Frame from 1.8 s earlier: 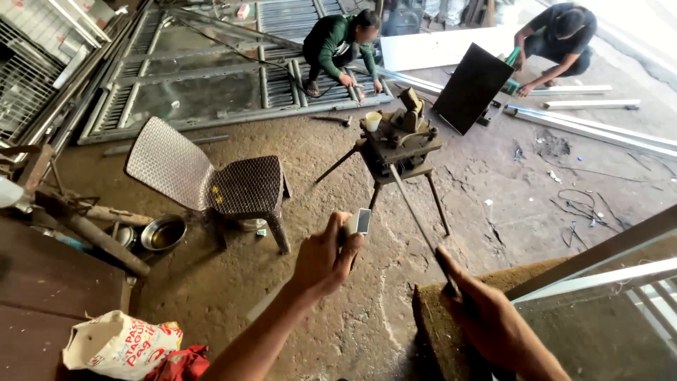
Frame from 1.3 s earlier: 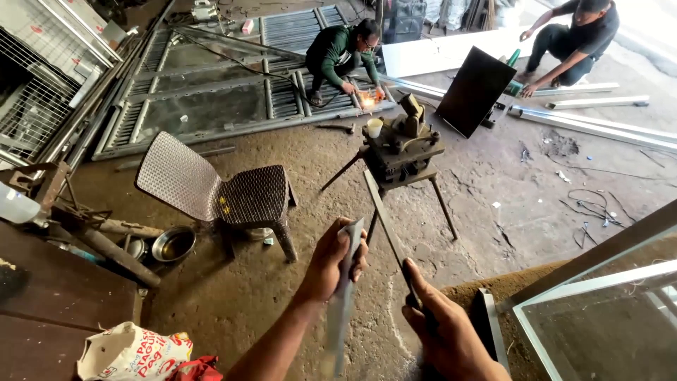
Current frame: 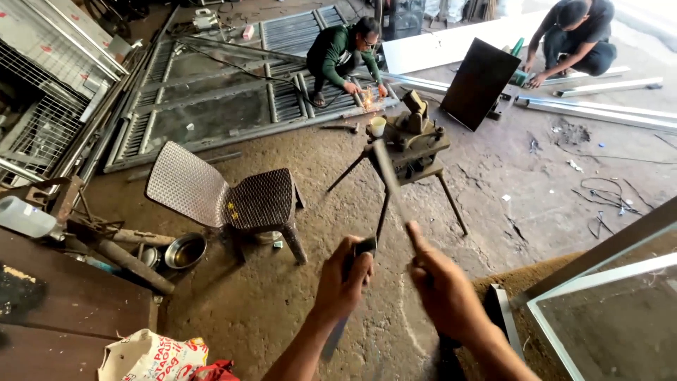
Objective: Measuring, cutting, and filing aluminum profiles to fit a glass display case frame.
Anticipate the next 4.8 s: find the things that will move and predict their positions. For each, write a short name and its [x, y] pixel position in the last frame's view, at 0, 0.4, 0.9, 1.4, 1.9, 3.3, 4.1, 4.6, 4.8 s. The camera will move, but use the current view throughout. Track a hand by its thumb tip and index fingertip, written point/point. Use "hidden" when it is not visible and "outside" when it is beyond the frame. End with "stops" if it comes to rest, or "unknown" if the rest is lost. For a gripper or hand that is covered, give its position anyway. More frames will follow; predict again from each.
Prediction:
flat metal file with black handle: [400, 212] [378, 253] [376, 247] [387, 254] [426, 290] [462, 305] [405, 273] [398, 278] [425, 292]
short aluminum tube: [343, 302] [320, 284] [311, 295] [301, 281] [286, 257] [300, 252] [354, 263] [335, 293] [337, 292]
left hand: [369, 257]/[373, 257] [361, 242]/[346, 209] [362, 248]/[353, 218] [357, 247]/[354, 217] [356, 252]/[369, 226] [369, 234]/[371, 235] [381, 242]/[374, 202] [376, 242]/[365, 208] [360, 236]/[356, 205]
right hand: [411, 270]/[415, 224] [394, 316]/[392, 267] [386, 313]/[385, 268] [406, 321]/[395, 272] [474, 356]/[442, 312] [505, 378]/[485, 326] [430, 343]/[423, 295] [417, 344]/[411, 299] [444, 360]/[436, 315]

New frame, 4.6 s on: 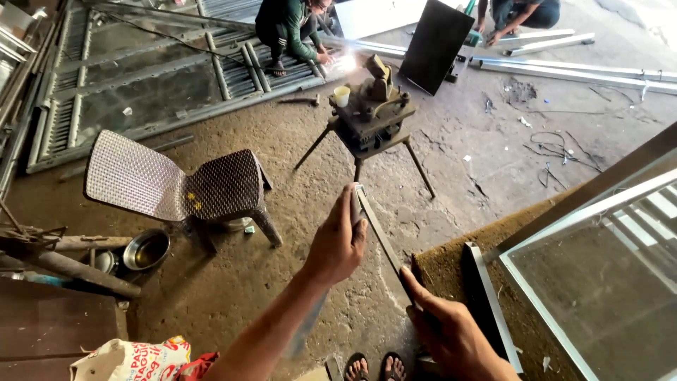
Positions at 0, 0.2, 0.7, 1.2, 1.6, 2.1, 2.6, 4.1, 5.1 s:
flat metal file with black handle: [391, 257] [417, 266] [413, 281] outside outside outside outside outside outside
short aluminum tube: [323, 277] [327, 276] [334, 266] [397, 292] outside outside [527, 350] outside outside
left hand: [362, 222]/[346, 187] [345, 217]/[337, 185] [350, 221]/[346, 210] [389, 266]/[383, 285] [421, 350]/[411, 371] outside [470, 343]/[505, 346] unknown
right hand: [413, 318]/[403, 275] [439, 328]/[427, 286] [446, 347]/[431, 309] unknown

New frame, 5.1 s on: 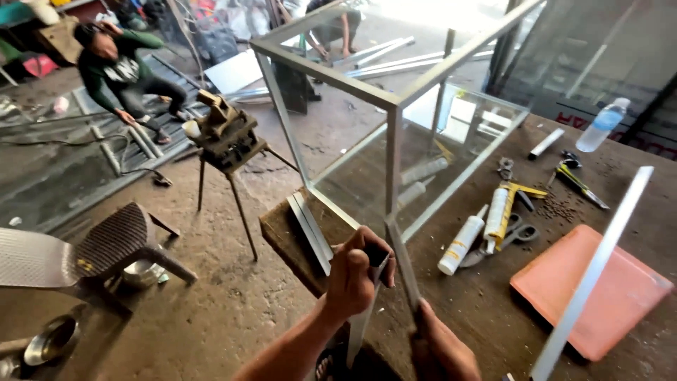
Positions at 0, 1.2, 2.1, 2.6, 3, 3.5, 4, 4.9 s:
flat metal file with black handle: [409, 288] [447, 271] [473, 267] [449, 300] [421, 293] [421, 245] [418, 266] [434, 256]
long mitered aluminum tube: [361, 312] [386, 322] [385, 305] [372, 339] [369, 338] [367, 328] [367, 298] [363, 296]
left hand: [359, 253]/[388, 262] [434, 261]/[422, 233] [430, 276]/[424, 251] [412, 301]/[425, 281] [409, 287]/[419, 285] [407, 282]/[414, 285] [400, 252]/[386, 211] [399, 262]/[394, 225]
right hand: [409, 335]/[412, 300] [455, 329]/[458, 285] [465, 304]/[464, 256] [450, 346]/[455, 297] [429, 315]/[426, 327] [427, 287]/[424, 242] [424, 319]/[427, 277] [431, 299]/[436, 254]

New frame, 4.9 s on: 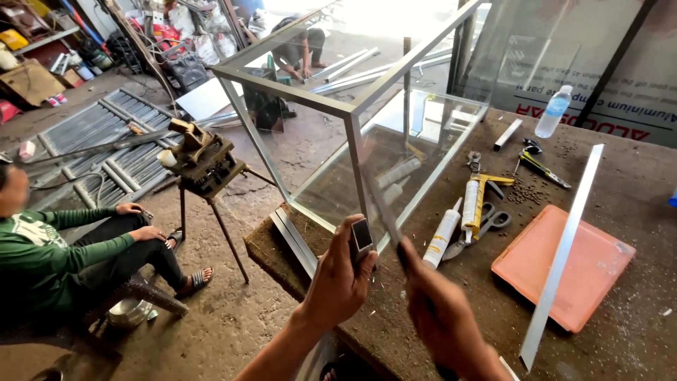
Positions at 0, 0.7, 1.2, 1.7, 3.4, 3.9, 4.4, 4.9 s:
flat metal file with black handle: [399, 243] [433, 258] [414, 294] [380, 302] [487, 297] [476, 257] [476, 287] [491, 261]
long mitered aluminum tube: [347, 296] [345, 319] [352, 299] [366, 288] [296, 277] [424, 348] [437, 365] [434, 312]
left hand: [373, 256]/[363, 222] [382, 262]/[367, 221] [352, 179]/[383, 230] [366, 173]/[408, 207] [345, 197]/[341, 200] [460, 278]/[482, 274] [487, 303]/[481, 300] [470, 266]/[470, 229]
right hand: [406, 287]/[404, 243] [435, 294]/[434, 243] [376, 336]/[382, 309] [356, 318]/[348, 308] [491, 321]/[469, 300] [478, 334]/[488, 281] [468, 353]/[482, 306] [498, 332]/[511, 284]

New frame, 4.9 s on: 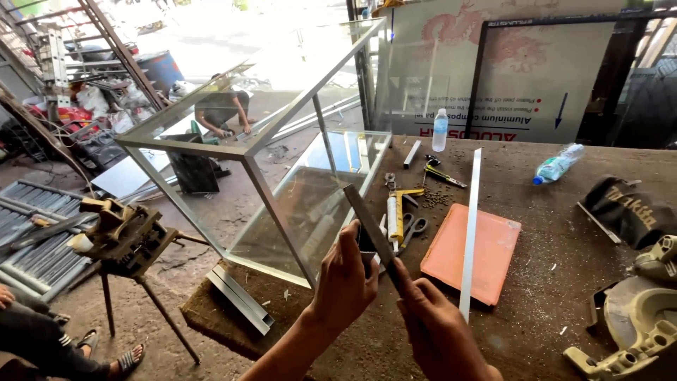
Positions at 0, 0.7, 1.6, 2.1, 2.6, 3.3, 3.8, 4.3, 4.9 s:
flat metal file with black handle: [381, 249] [410, 237] [406, 256] [421, 247] [386, 253] [389, 277] [447, 263] [423, 304] [426, 296]
long mitered aluminum tube: [349, 307] [345, 302] [344, 336] [339, 330] [349, 317] [327, 329] [276, 336] [189, 342] [193, 348]
left hand: [373, 260]/[361, 227] [367, 270]/[363, 236] [358, 291]/[367, 283] [380, 288]/[369, 264] [372, 274]/[362, 245] [356, 267]/[345, 247] [352, 294]/[350, 264] [347, 335]/[368, 319] [358, 325]/[374, 308]
right hand: [401, 307]/[397, 262] [412, 264]/[405, 222] [394, 261]/[387, 219] [421, 273]/[422, 228] [391, 286]/[389, 244] [403, 329]/[399, 282] [498, 281]/[473, 255] [456, 311]/[469, 313] [457, 296]/[473, 310]

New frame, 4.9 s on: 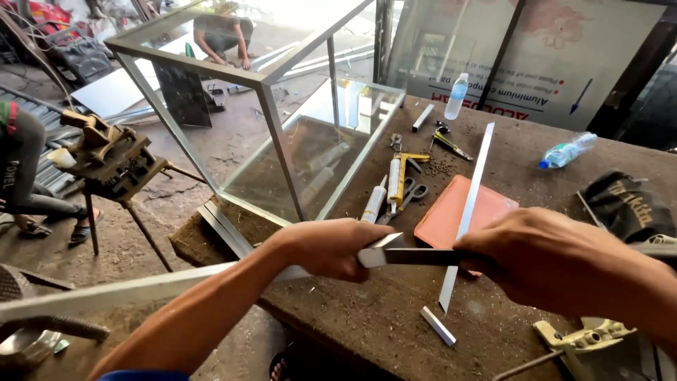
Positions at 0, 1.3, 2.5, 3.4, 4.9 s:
flat metal file with black handle: [434, 257] [355, 205] [425, 204] [417, 259] [417, 296]
long mitered aluminum tube: [190, 280] [330, 286] [301, 244] [181, 263] [337, 341]
left hand: [360, 276]/[379, 262] [368, 193]/[342, 190] [346, 198]/[328, 171] [345, 262]/[358, 260] [371, 343]/[380, 336]
right hand: [468, 260]/[480, 276] [362, 255]/[368, 211] [468, 241]/[436, 204] [435, 265]/[395, 261] [392, 307]/[395, 302]

